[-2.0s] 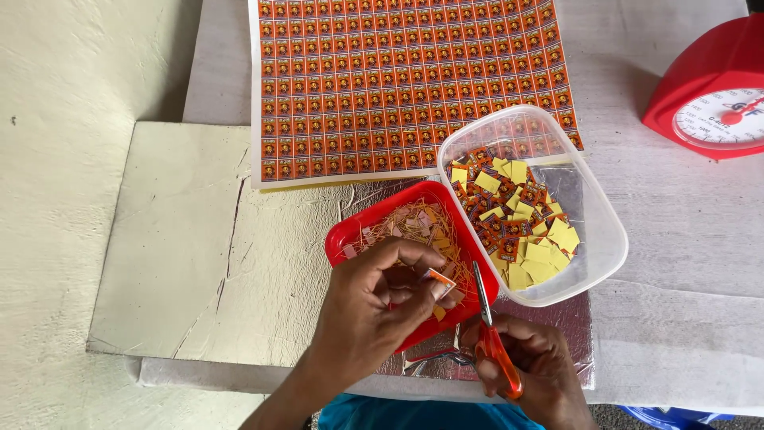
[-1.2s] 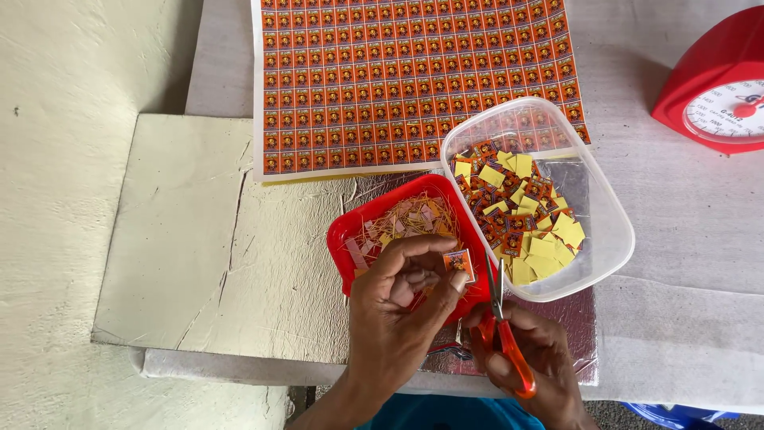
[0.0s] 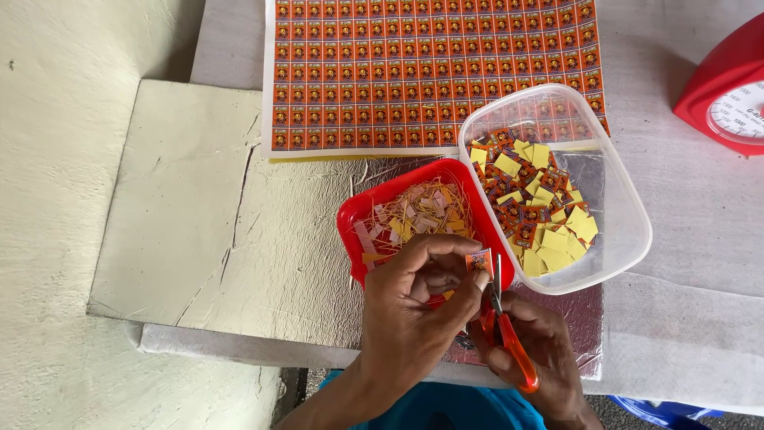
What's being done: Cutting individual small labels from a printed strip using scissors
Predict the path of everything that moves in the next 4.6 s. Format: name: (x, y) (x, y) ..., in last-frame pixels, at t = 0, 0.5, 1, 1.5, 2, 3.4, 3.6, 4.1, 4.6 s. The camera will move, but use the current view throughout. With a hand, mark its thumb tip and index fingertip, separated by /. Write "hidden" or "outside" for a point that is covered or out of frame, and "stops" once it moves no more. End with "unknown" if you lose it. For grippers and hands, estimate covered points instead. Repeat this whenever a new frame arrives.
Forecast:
small orange printed label: (479, 264) (478, 265) (477, 264) (477, 263) (475, 262) (477, 263) (475, 263) (473, 265) (449, 257)
left hand: (484, 276)/(478, 256) (484, 276)/(476, 256) (483, 277)/(476, 257) (483, 278)/(474, 256) (480, 277)/(473, 255) (483, 277)/(476, 255) (483, 278)/(475, 256) (480, 281)/(470, 257) (456, 266)/(458, 229)
right hand: (490, 354)/(486, 311) (494, 358)/(505, 308) (490, 355)/(492, 310) (489, 354)/(481, 315) (489, 355)/(484, 310) (484, 351)/(469, 323) stops

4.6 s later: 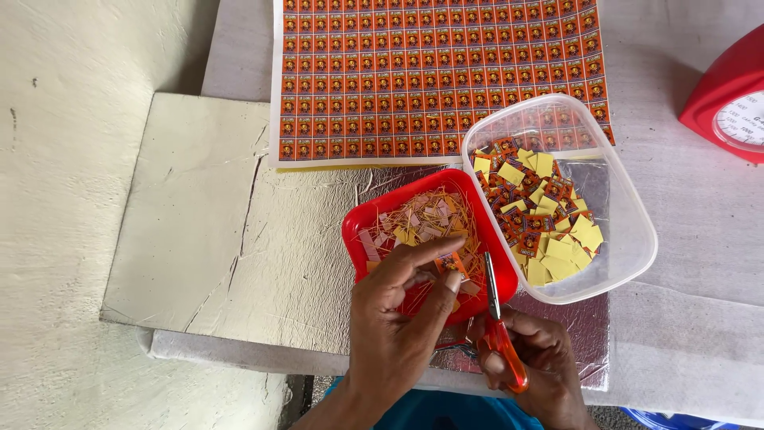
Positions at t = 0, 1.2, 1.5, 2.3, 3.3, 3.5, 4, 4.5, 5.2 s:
small orange printed label: (451, 266) (474, 276) stops
left hand: (458, 275)/(460, 238) (475, 282)/(457, 271) (477, 282)/(460, 278) stops
right hand: (488, 357)/(471, 335) (494, 370)/(466, 332) (488, 366)/(491, 318) (491, 366)/(505, 317) (490, 366)/(508, 320) (489, 367)/(502, 319) (484, 364)/(483, 320) (483, 361)/(473, 327) (482, 359)/(467, 335)

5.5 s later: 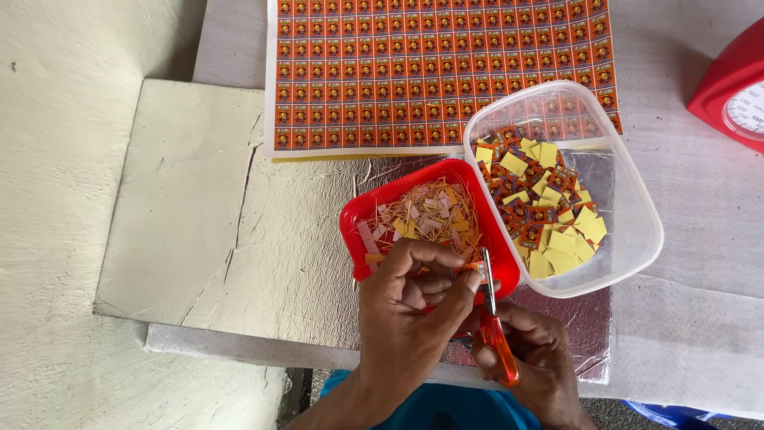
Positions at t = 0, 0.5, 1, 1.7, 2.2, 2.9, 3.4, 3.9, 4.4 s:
left hand: (476, 279)/(460, 270) (462, 266)/(456, 250) (474, 273)/(453, 264) (474, 276)/(460, 266) stops

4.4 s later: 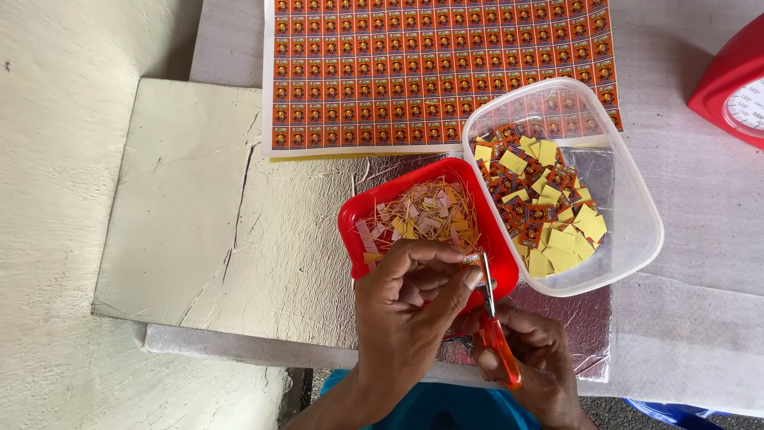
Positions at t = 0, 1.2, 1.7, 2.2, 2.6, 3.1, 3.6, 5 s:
orange-handled scissors: (493, 321) (473, 324) (498, 327) (495, 325) (485, 325) (486, 323) (492, 320) (500, 317)
small orange printed label: (474, 264) (458, 235) (556, 188) hidden hidden hidden hidden hidden
strip of orange printed labels: hidden hidden (415, 262) (429, 254) (440, 247) (432, 239) (422, 231) (436, 244)
left hand: (474, 275)/(460, 266) (448, 234)/(456, 211) (563, 187)/(564, 180) (537, 168)/(551, 165) (442, 267)/(448, 234) (435, 258)/(439, 247) (433, 232)/(421, 230) (450, 225)/(474, 202)
right hand: (481, 354)/(467, 335) (456, 360)/(455, 331) (481, 361)/(472, 333) (475, 358)/(476, 331) (479, 351)/(498, 330) (468, 356)/(475, 327) (473, 354)/(485, 322) (485, 354)/(474, 330)

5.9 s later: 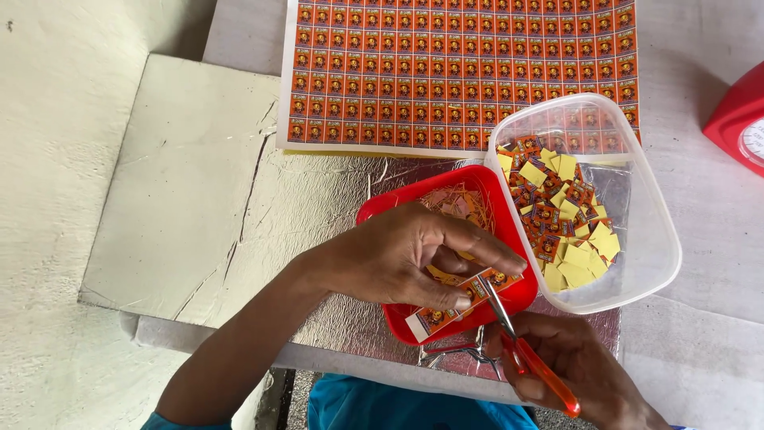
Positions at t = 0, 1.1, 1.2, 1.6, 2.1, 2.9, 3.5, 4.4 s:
orange-handled scissors: (514, 340) (506, 339) (506, 339) (505, 339) stops
right hand: (517, 385)/(488, 347) (490, 375)/(483, 348) (494, 379)/(480, 347) (502, 380)/(481, 343) (502, 383)/(479, 349) (496, 381)/(484, 350) (497, 382)/(481, 353) (493, 377)/(479, 354)

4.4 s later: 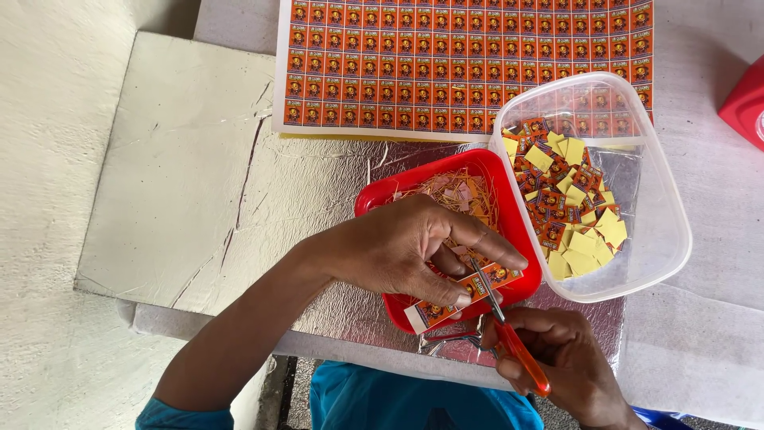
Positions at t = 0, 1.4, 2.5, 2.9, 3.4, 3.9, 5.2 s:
orange-handled scissors: (503, 325) (524, 337) (518, 338) (518, 335) stops
small orange printed label: (504, 274) (508, 283) (495, 290) stops
left hand: (467, 304)/(520, 262) (519, 287)/(502, 267) (507, 295)/(505, 281) (506, 296)/(504, 279) (508, 295)/(505, 281) (506, 295)/(501, 277) (506, 294)/(501, 273)
right hand: (496, 366)/(481, 342) (513, 388)/(549, 329) (506, 381)/(488, 341) (504, 378)/(489, 339) (503, 378)/(490, 340) (503, 375)/(486, 339) (499, 372)/(483, 344)

